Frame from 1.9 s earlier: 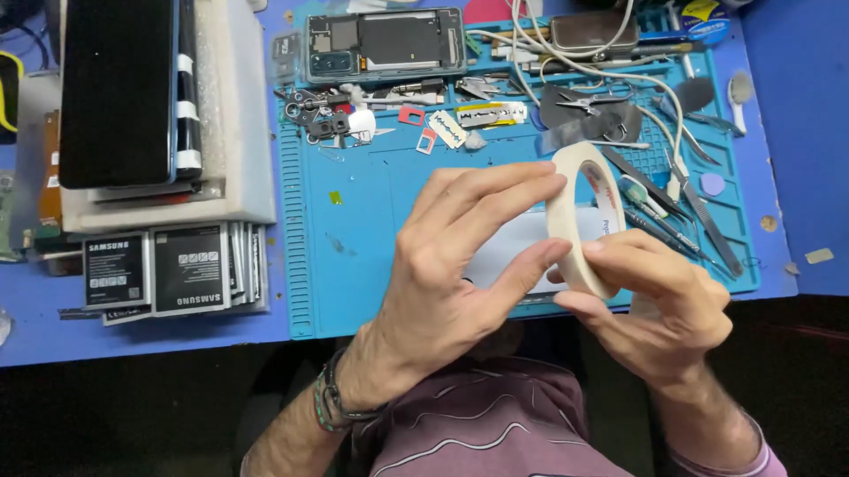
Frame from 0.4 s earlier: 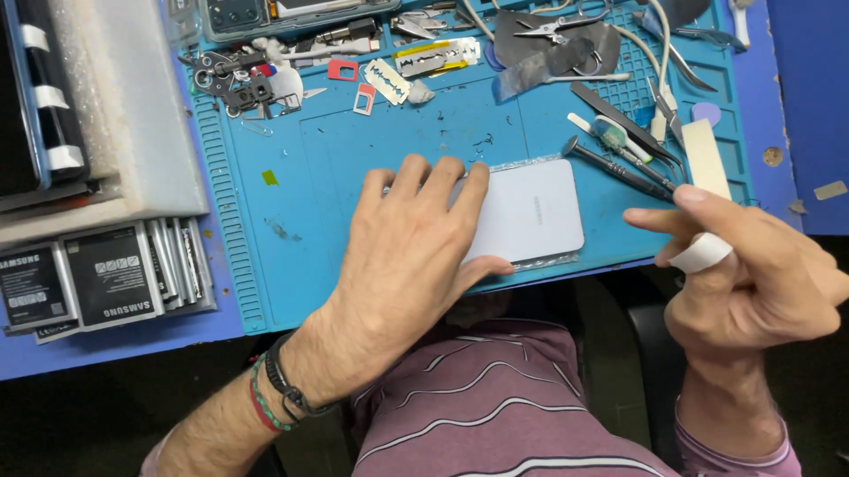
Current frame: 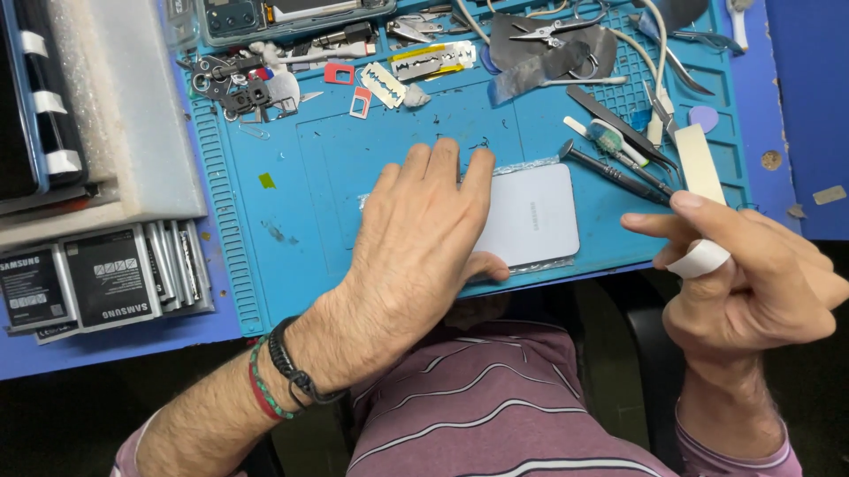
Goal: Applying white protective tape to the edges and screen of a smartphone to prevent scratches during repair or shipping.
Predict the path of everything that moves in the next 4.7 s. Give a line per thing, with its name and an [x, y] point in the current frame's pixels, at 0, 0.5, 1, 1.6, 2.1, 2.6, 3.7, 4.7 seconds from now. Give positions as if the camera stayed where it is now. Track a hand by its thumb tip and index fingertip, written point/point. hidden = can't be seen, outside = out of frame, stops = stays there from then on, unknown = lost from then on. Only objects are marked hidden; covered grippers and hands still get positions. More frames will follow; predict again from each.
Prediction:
roll of white masking tape: [700, 175] [708, 173] [682, 192] [643, 194] [605, 163] [528, 236] [545, 221] [551, 301]
lavender Samsung smartphone: [480, 221] [485, 230] [503, 253] [505, 352] [322, 356] [388, 339] [425, 209] [413, 241]
clear bubble wrap pouch: [504, 171] [505, 179] [483, 234] [488, 238] [463, 212] hidden hidden [400, 260]
left hand: [503, 277]/[471, 183] [499, 284]/[492, 161] [493, 260]/[490, 235] [445, 356]/[494, 346] [301, 433]/[309, 457] [363, 408]/[378, 417] [412, 222]/[431, 164] [405, 249]/[421, 189]
right hand: [718, 253]/[681, 196] [727, 241]/[695, 192] [681, 186]/[650, 158] [586, 200]/[609, 148] [560, 162]/[580, 114] [510, 232]/[483, 179] [510, 238]/[535, 154] [525, 309]/[501, 330]

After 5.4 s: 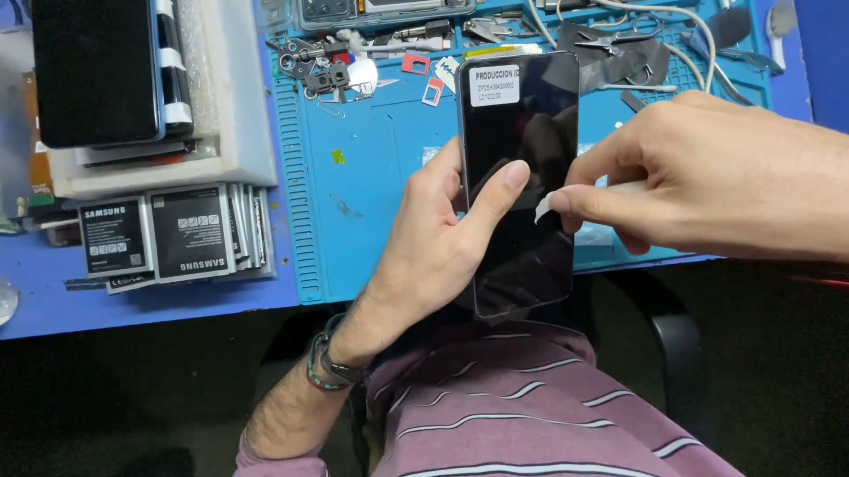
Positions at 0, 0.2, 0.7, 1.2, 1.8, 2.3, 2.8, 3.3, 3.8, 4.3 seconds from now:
roll of white masking tape: [626, 191] [628, 181] [623, 179] [621, 176] [639, 173] [712, 235] [719, 264] [700, 241] [671, 195] [703, 234]
lavender Samsung smartphone: [520, 186] [524, 176] [525, 172] [526, 164] [512, 156] [528, 208] [544, 234] [606, 200] [594, 163] [618, 174]
left hand: [519, 170]/[521, 164] [527, 166]/[525, 156] [536, 162]/[528, 150] [566, 184]/[538, 144] [538, 193]/[512, 153] [540, 241]/[527, 185] [535, 273]/[497, 250] [590, 234]/[592, 144] [637, 260]/[626, 114] [661, 282]/[677, 152]
right hand: [554, 206]/[578, 238] [555, 197]/[577, 226] [557, 191]/[579, 216] [568, 178]/[581, 203] [578, 184]/[587, 187] [642, 235]/[603, 276] [641, 278]/[610, 323] [646, 257]/[617, 288] [636, 250]/[601, 250] [674, 250]/[645, 267]

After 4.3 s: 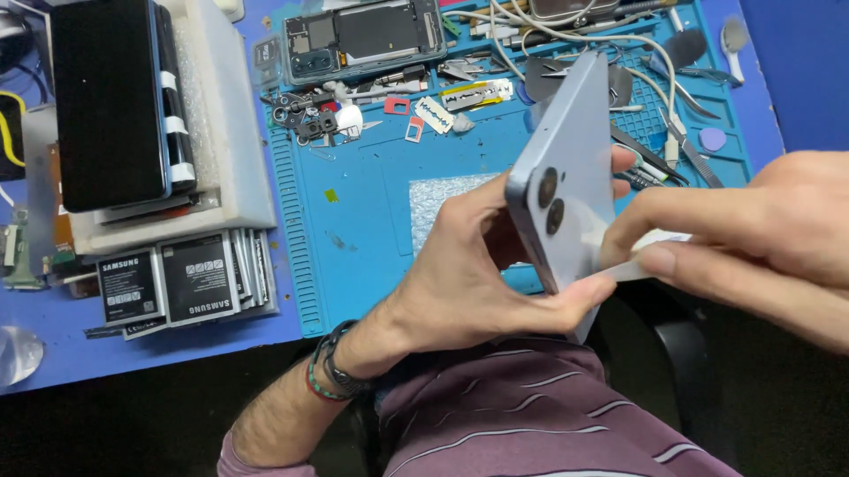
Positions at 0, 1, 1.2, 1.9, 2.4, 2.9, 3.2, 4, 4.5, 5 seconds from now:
roll of white masking tape: [670, 241] [694, 198] [676, 192] [643, 220] [596, 154] hidden hidden [588, 146] [590, 149] [600, 162]
lavender Samsung smartphone: [568, 196] [524, 216] [516, 211] [504, 242] [482, 164] [480, 156] [469, 145] [449, 171] stops
left hand: [614, 292]/[618, 173] [570, 245]/[574, 152] [559, 228]/[572, 174] [507, 266]/[539, 182] [470, 167]/[439, 114] [507, 173]/[499, 98] [499, 201]/[479, 85] [481, 227]/[504, 146] [494, 207]/[511, 129] [510, 171]/[509, 149]
right hand: [645, 258]/[622, 276] [619, 209]/[621, 224] [604, 202]/[616, 220] [587, 239]/[571, 265] [527, 161]/[510, 190] [515, 186]/[518, 213] [534, 203]/[510, 230] [551, 170]/[550, 188] [545, 164]/[545, 176] [540, 171]/[534, 197]

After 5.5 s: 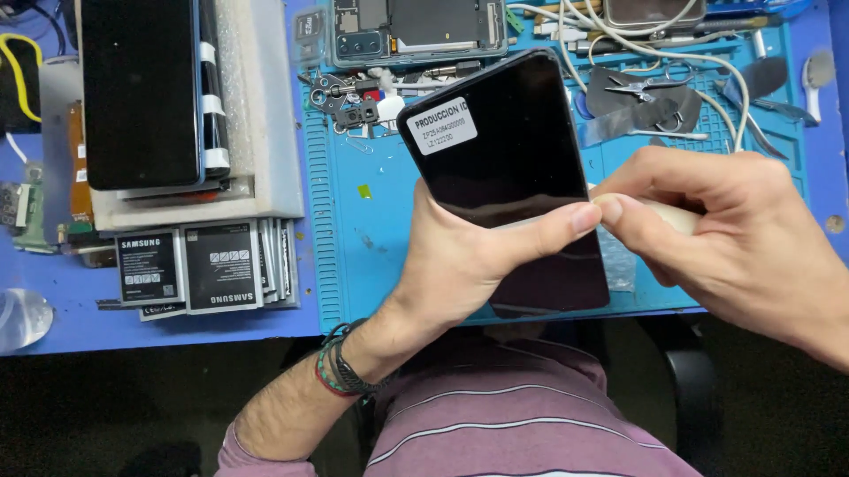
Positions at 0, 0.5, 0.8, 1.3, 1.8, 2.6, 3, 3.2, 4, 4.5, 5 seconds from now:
roll of white masking tape: [663, 219] [782, 127] [682, 168] [703, 147] [709, 175] [690, 157] [678, 174] [710, 154] [705, 152] [721, 136] [709, 148]
lavender Samsung smartphone: [511, 188] [515, 173] [535, 171] [594, 198] [586, 201] [568, 187] [557, 173] [588, 128] [591, 4] outside outside
left hand: [595, 211]/[588, 192] [553, 160]/[555, 140] [598, 169]/[585, 152] [514, 128]/[586, 163] [586, 193]/[601, 169] [611, 207]/[560, 106] [608, 192]/[550, 83] [551, 127]/[541, 52] [551, 138]/[536, 172] [555, 163]/[553, 90] [605, 164]/[573, 54]
right hand: [604, 205]/[605, 231] [706, 143]/[763, 68] [609, 187]/[684, 129] [655, 165]/[701, 101] [665, 192]/[696, 123] [634, 172]/[669, 104] [613, 209]/[649, 126] [658, 156]/[712, 84] [643, 158]/[689, 83] [657, 148]/[734, 80] [632, 170]/[715, 109]

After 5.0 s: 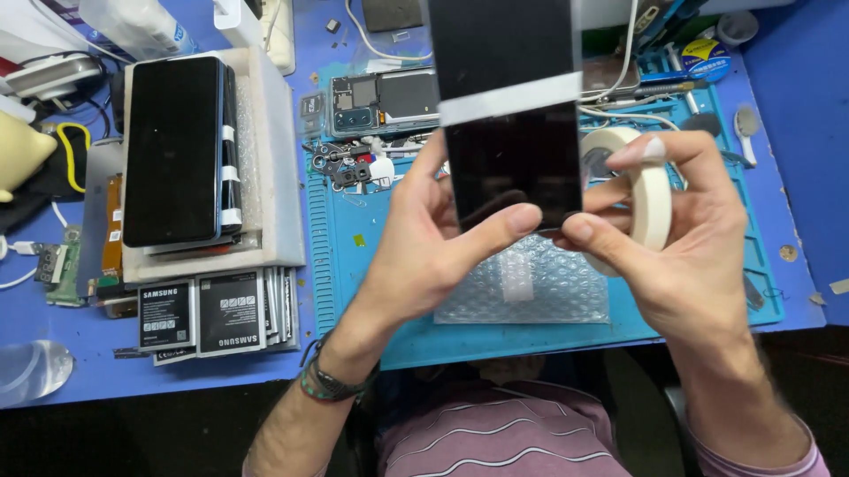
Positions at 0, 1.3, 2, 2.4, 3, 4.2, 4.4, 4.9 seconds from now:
roll of white masking tape: [626, 199] [593, 209] [651, 195] [626, 214] [607, 249] [654, 239] [663, 240] [688, 250]
lavender Samsung smartphone: [511, 93] [471, 151] [464, 152] [459, 152] [494, 170] [502, 165] [493, 172] [490, 178]
left hand: [535, 216]/[508, 133] [528, 220]/[524, 220] [530, 227]/[530, 209] [504, 215]/[343, 114] [520, 214]/[473, 141] [525, 260]/[450, 138] [515, 269]/[448, 147] [513, 287]/[441, 149]
right hand: [570, 219]/[626, 168] [522, 283]/[517, 183] [579, 227]/[576, 206] [642, 210]/[608, 225] [547, 258]/[571, 299] [585, 250]/[589, 285] [596, 253]/[595, 286] [615, 265]/[600, 292]

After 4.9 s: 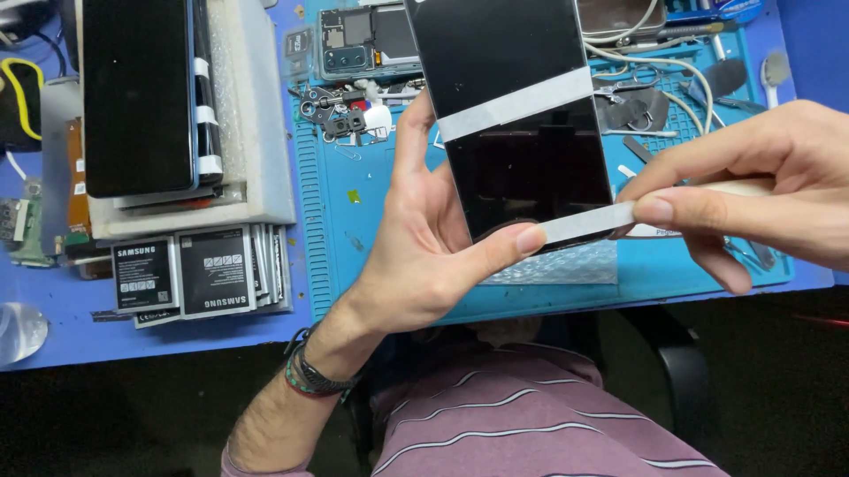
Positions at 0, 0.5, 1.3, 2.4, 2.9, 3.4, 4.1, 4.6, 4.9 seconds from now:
roll of white masking tape: [723, 193] [698, 236] hidden hidden hidden [674, 171] [660, 188] [649, 201] [677, 225]
lavender Samsung smartphone: [515, 103] [511, 102] [555, 104] [503, 85] [463, 107] [471, 118] [475, 121] [475, 115] [482, 119]
left hand: [537, 229]/[455, 73] [524, 247]/[434, 72] [590, 268]/[572, 109] [590, 256]/[538, 65] [570, 278]/[578, 163] [568, 279]/[580, 157] [570, 249]/[545, 113] [574, 234]/[569, 155] [565, 263]/[570, 147]
right hand: [640, 212]/[620, 242] [639, 231]/[608, 261] [599, 224]/[605, 252] [598, 246]/[590, 271] [634, 212]/[618, 228] [614, 184]/[605, 181] [603, 199]/[598, 202] [602, 209]/[579, 188] [609, 239]/[587, 263]

